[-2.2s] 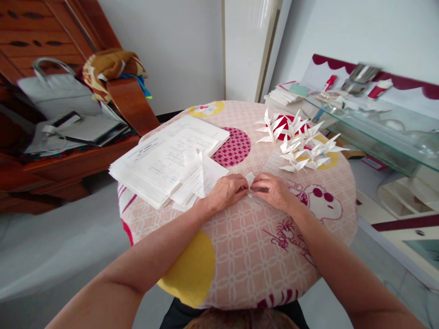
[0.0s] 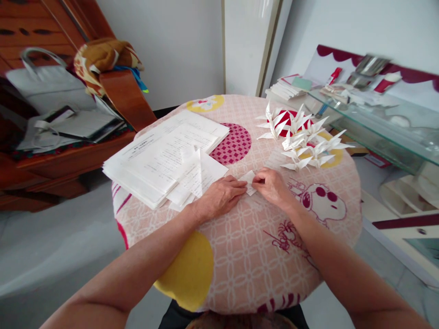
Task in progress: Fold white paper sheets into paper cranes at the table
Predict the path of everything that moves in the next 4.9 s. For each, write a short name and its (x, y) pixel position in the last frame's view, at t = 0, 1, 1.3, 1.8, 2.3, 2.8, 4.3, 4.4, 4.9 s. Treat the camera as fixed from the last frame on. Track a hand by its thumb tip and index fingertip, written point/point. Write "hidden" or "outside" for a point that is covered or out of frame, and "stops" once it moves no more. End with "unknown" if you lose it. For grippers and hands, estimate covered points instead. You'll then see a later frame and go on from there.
left hand: (243, 194)/(250, 195) (243, 195)/(250, 195) (243, 194)/(249, 194) (242, 194)/(248, 195) (242, 194)/(249, 193) (242, 181)/(240, 171) (242, 195)/(241, 198) (241, 194)/(241, 198) (235, 191)/(247, 190)
right hand: (255, 183)/(254, 188) (260, 182)/(260, 187) (255, 184)/(259, 187) (263, 182)/(262, 186) (259, 181)/(259, 183) (256, 184)/(261, 185) (252, 193)/(252, 199) (252, 192)/(253, 198) (251, 190)/(254, 196)

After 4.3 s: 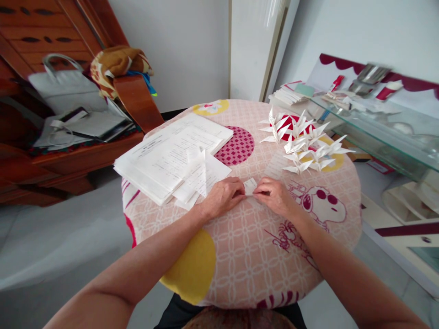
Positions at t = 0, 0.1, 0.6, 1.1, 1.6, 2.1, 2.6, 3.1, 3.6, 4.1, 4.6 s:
left hand: (245, 195)/(243, 198) (243, 194)/(243, 198) (238, 191)/(249, 190) (238, 193)/(249, 196) (239, 195)/(248, 200) (242, 197)/(248, 201) (241, 197)/(248, 201) (239, 194)/(248, 199) (242, 199)/(248, 203) (242, 198)/(248, 202) (242, 198)/(253, 197)

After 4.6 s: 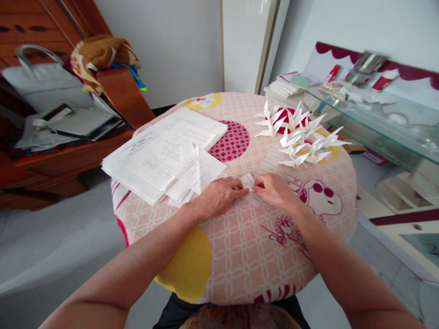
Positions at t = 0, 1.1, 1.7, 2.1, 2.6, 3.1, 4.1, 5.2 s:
small folded white paper: (247, 182) (247, 183) (247, 169) (241, 173) (245, 190) (246, 192) (248, 186) (248, 186)
left hand: (238, 195)/(249, 194) (236, 195)/(238, 199) (245, 170)/(239, 179) (242, 170)/(238, 173) (247, 186)/(249, 186) (244, 188)/(246, 193) (243, 189)/(241, 194) (241, 187)/(239, 190)
right hand: (255, 187)/(256, 191) (254, 190)/(260, 193) (242, 184)/(247, 191) (244, 187)/(246, 189) (256, 190)/(248, 191) (253, 194)/(248, 199) (252, 192)/(254, 199) (253, 191)/(254, 199)

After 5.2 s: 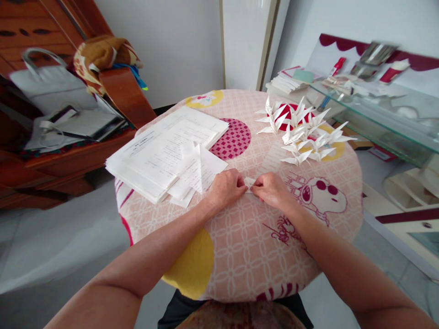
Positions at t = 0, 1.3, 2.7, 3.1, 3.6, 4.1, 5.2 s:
small folded white paper: (249, 184) (244, 185) (242, 186) (242, 186) (242, 186) (245, 184) (246, 165)
left hand: (242, 185)/(240, 188) (236, 191)/(237, 193) (233, 188)/(234, 192) (234, 188)/(234, 192) (230, 190)/(233, 188) (242, 184)/(239, 182) (252, 169)/(245, 169)
right hand: (254, 188)/(256, 197) (250, 187)/(246, 185) (246, 190)/(246, 190) (253, 189)/(247, 189) (253, 190)/(248, 189) (251, 189)/(248, 188) (250, 165)/(250, 161)

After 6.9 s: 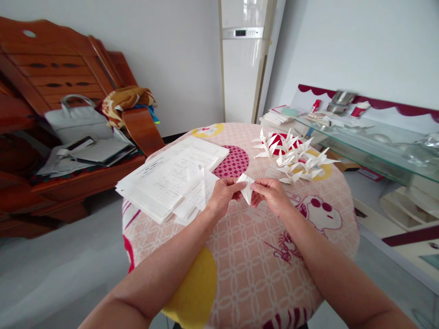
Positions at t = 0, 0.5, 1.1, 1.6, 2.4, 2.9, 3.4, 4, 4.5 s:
left hand: (248, 184)/(243, 190) (247, 187)/(243, 193) (248, 189)/(244, 194) (251, 188)/(246, 194) (247, 187)/(243, 191) (250, 185)/(244, 192) (252, 187)/(247, 193) (256, 189)/(251, 188) (253, 186)/(248, 191)

